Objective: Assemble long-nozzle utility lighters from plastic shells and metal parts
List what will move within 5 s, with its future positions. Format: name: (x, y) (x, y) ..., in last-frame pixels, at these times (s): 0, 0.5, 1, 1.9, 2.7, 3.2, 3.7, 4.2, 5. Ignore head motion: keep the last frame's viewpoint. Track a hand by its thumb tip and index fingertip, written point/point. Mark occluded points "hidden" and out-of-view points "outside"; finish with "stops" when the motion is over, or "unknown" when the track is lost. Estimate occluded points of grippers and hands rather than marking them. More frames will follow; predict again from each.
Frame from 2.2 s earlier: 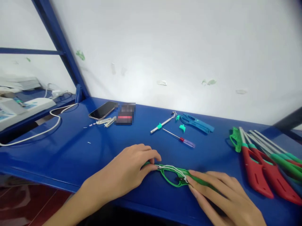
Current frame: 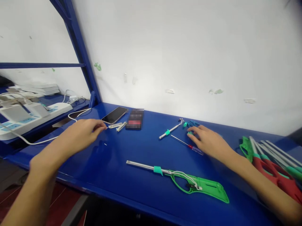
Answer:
open green lighter body with metal nozzle: (182, 180) (182, 180) (182, 180) (183, 181) (186, 182) (186, 182) (191, 188) stops
teal plastic trigger: (190, 134) (191, 131) (187, 141) (178, 162) (188, 181) (185, 171) (192, 180) (193, 187) (189, 184)
left hand: (105, 127)/(106, 130) (128, 128)/(132, 124) (191, 183)/(189, 185) (178, 165)/(181, 164) (180, 169)/(184, 177) (169, 161)/(185, 164) (178, 174)/(194, 175) (176, 180)/(191, 183) (166, 176)/(182, 185)
right hand: (189, 133)/(187, 131) (190, 136)/(191, 129) (184, 190)/(192, 176) (191, 182)/(191, 187) (192, 181)/(193, 186) (196, 179)/(194, 184) (195, 177)/(196, 186) (196, 177)/(196, 185) (197, 178)/(194, 181)

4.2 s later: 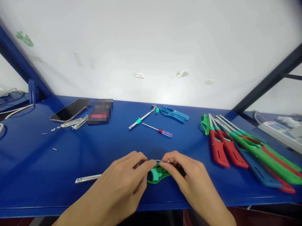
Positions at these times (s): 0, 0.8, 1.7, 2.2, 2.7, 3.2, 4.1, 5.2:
teal plastic trigger: (155, 174) (153, 171) (153, 168) (154, 170) (154, 172) (154, 173) stops
left hand: (142, 170)/(157, 168) (132, 168)/(150, 172) (144, 165)/(150, 169) (141, 164)/(151, 170) (140, 163)/(151, 170) (139, 164)/(150, 171) (139, 167)/(150, 175) (142, 165)/(152, 173)
right hand: (162, 161)/(163, 168) (163, 161)/(161, 165) (166, 166)/(161, 166) (164, 170)/(164, 174) (163, 174)/(163, 181) (162, 176)/(162, 179) (163, 175)/(164, 179) (162, 175)/(166, 179)

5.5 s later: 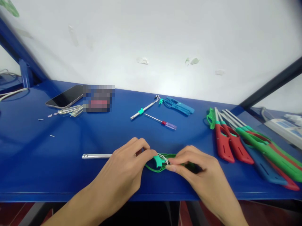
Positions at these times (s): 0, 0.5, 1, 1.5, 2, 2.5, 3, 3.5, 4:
right hand: (166, 164)/(168, 166) (167, 164)/(168, 166) (167, 163)/(168, 167) (172, 166)/(167, 166) (171, 166)/(168, 165) (171, 167)/(166, 164) (170, 167)/(164, 163) (170, 166)/(163, 161) (170, 167)/(162, 159)

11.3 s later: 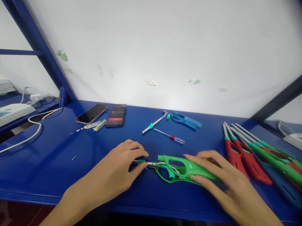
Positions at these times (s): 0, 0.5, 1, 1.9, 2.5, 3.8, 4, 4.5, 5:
open green lighter body with metal nozzle: (163, 170) (160, 170) (141, 165) stops
green lighter cover shell: (191, 169) (184, 172) (205, 151) (204, 153) (206, 156) stops
clear plastic gas tank: (100, 126) (100, 126) (100, 126) (88, 128) (146, 155) (158, 171) stops
small white plastic piece: (78, 131) (78, 131) (78, 131) (78, 131) (78, 131) hidden hidden (79, 130) (98, 126)
left hand: (146, 162)/(150, 158) (151, 166)/(156, 157) (94, 129)/(96, 126) (90, 128)/(89, 131) (141, 155)/(139, 162) unknown
right hand: (193, 173)/(183, 158) (187, 176)/(178, 161) (204, 154)/(202, 147) (209, 156)/(208, 148) (152, 174)/(152, 150) (157, 172)/(153, 167) (157, 172)/(152, 167) (156, 173)/(152, 168) (158, 171)/(154, 166)

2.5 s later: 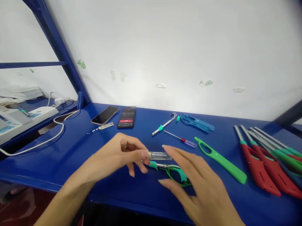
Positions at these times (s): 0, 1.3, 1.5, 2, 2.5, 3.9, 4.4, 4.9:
clear plastic gas tank: (159, 156) (170, 173) (170, 173) (170, 173) (171, 172) (177, 166) (177, 166) (175, 167)
small white plastic piece: (93, 131) hidden hidden (95, 130) (112, 127) (167, 157) (167, 156) (166, 159)
right hand: (166, 175)/(164, 151) (170, 173)/(165, 168) (170, 173)/(164, 168) (169, 174)/(165, 169) (170, 173)/(166, 167) (178, 171)/(172, 161) (179, 169)/(174, 160) (178, 173)/(170, 159)

